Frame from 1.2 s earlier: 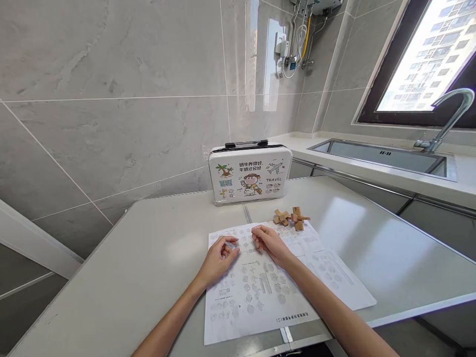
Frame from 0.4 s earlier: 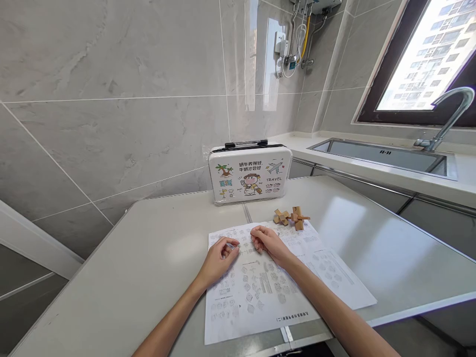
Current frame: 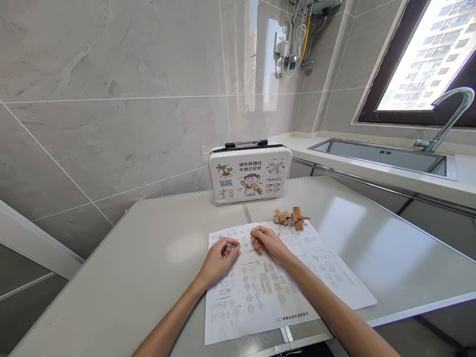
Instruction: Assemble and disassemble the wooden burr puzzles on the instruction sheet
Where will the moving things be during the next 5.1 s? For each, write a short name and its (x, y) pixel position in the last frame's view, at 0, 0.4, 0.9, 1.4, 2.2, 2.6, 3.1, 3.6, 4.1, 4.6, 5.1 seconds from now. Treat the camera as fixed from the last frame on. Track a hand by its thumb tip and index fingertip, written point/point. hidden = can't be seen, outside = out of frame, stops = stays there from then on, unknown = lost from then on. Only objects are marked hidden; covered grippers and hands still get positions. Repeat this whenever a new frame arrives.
dark wooden cross burr puzzle: (298, 218) (298, 218) (298, 218) (298, 218) (298, 218) (298, 218) (298, 218) (298, 218) (299, 215) (295, 205) (241, 234)
left hand: (240, 249)/(240, 247) (239, 248)/(240, 248) (240, 248)/(240, 247) (240, 248)/(240, 248) (240, 249)/(240, 247) (239, 249)/(240, 248) (239, 249)/(240, 248) (239, 249)/(239, 248) (239, 249)/(240, 249) (240, 249)/(240, 248) (240, 249)/(233, 231)
right hand: (250, 230)/(254, 237) (250, 230)/(253, 237) (250, 229)/(254, 237) (250, 230)/(254, 237) (250, 230)/(254, 236) (250, 230)/(254, 236) (273, 213)/(273, 224) (290, 214)/(287, 221) (298, 211)/(293, 218) (284, 208)/(279, 216) (243, 244)/(251, 258)

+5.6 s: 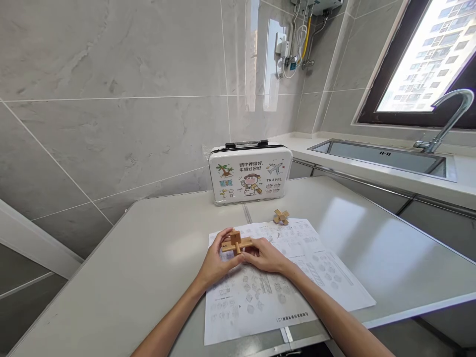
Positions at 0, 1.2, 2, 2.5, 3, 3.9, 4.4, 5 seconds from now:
dark wooden cross burr puzzle: (237, 243) (238, 248) (238, 246) (245, 229) (244, 230) (240, 238) stops
left hand: (243, 255)/(234, 229) (248, 264)/(238, 234) (244, 257)/(245, 243) (227, 237)/(226, 231) (221, 238)/(223, 236) (228, 235)/(232, 235) (230, 237)/(233, 237) (231, 238)/(234, 238)
right hand: (241, 254)/(241, 256) (246, 236)/(249, 242) (245, 236)/(248, 240) (255, 225)/(256, 229) (254, 225)/(255, 230) (250, 231)/(246, 233) (252, 234)/(242, 234) (253, 234)/(246, 234)

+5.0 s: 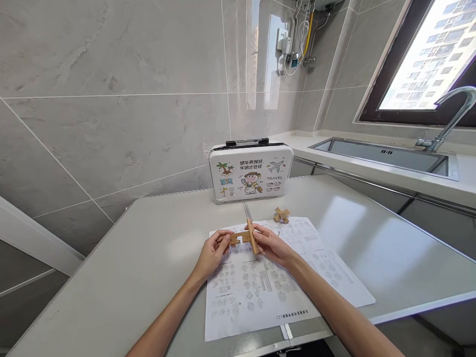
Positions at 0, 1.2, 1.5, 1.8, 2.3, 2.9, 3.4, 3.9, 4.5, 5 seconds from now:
dark wooden cross burr puzzle: (241, 238) (239, 235) (238, 239) (240, 243) (238, 246) (237, 247) (235, 247) (234, 249) (229, 240) (217, 236)
flat notched wooden puzzle piece: hidden hidden (219, 236) (219, 236) hidden hidden hidden (229, 249) (225, 238) (213, 234)
flat slotted wooden puzzle piece: (252, 237) (259, 228) (251, 241) (252, 243) (251, 246) (244, 249) (242, 248) (240, 250) (233, 240) (231, 239)
left hand: (231, 236)/(234, 236) (228, 235)/(231, 235) (230, 240)/(231, 239) (234, 247)/(235, 243) (232, 246)/(233, 241) (233, 244)/(228, 231) (243, 257)/(234, 233) (244, 260)/(236, 235) (231, 245)/(230, 232) (234, 248)/(239, 240)
right hand: (253, 232)/(247, 232) (258, 226)/(251, 220) (251, 239)/(246, 226) (252, 240)/(248, 230) (252, 243)/(248, 233) (245, 244)/(243, 238) (245, 244)/(240, 244) (245, 248)/(240, 248) stops

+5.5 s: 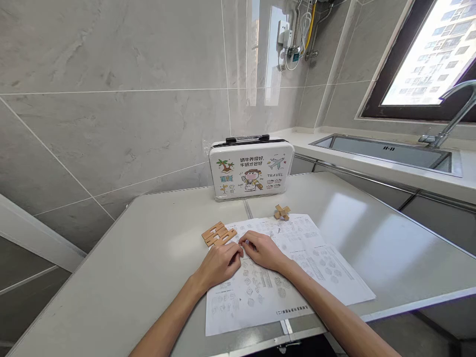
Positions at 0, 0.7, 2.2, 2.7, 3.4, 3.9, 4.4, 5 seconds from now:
light wooden burr puzzle: (282, 213) (282, 213) (274, 210) (243, 226) (238, 240) stops
left hand: (237, 255)/(242, 258) (236, 256)/(243, 259) (237, 257)/(243, 260) (237, 241)/(233, 231) (244, 250)/(239, 231) (245, 254)/(240, 235) stops
right hand: (246, 244)/(241, 247) (252, 234)/(248, 232) (270, 218)/(271, 211) (252, 229)/(250, 229) (247, 237)/(245, 238) (243, 251)/(247, 250) (241, 247)/(245, 245) (242, 248)/(242, 243)

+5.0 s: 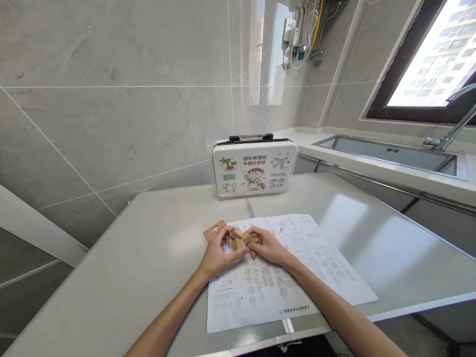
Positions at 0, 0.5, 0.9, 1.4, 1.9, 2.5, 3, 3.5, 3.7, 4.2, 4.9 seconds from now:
light wooden burr puzzle: (239, 240) (238, 237) (231, 231) (233, 232) (238, 234) (250, 260) (244, 256) (242, 246) (243, 247) (237, 246) (235, 243)
left hand: (247, 249)/(239, 233) (245, 244)/(236, 230) (240, 237)/(232, 225) (241, 237)/(234, 225) (246, 245)/(239, 228) (254, 277)/(255, 249) (245, 259)/(255, 250) (246, 253)/(246, 233) (247, 256)/(247, 234) (240, 249)/(241, 231) (249, 263)/(242, 274)
right hand: (244, 246)/(245, 241) (245, 247)/(243, 234) (252, 244)/(245, 233) (255, 233)/(250, 227) (246, 239)/(243, 230) (251, 230)/(251, 227) (250, 233)/(249, 229) (249, 235)/(244, 234) (248, 237)/(242, 237) (249, 238)/(244, 233) (250, 237)/(245, 237)

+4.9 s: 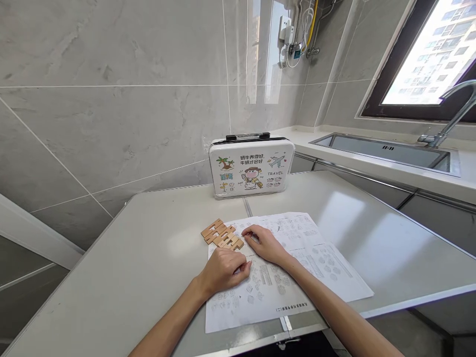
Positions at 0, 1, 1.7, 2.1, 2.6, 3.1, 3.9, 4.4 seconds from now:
dark wooden cross burr puzzle: (216, 233) (216, 233) (216, 233) (216, 233) (216, 233) (220, 230) (219, 230) (226, 225)
flat notched wooden puzzle piece: (212, 228) (212, 228) (212, 228) (212, 228) (212, 228) (216, 226) (214, 227) (219, 222)
left hand: (247, 263)/(239, 274) (247, 262)/(238, 273) (245, 262)/(238, 272) (245, 260)/(237, 272) (237, 243)/(234, 250) (220, 230)/(221, 228) (223, 231)/(215, 227) (223, 234)/(215, 233)

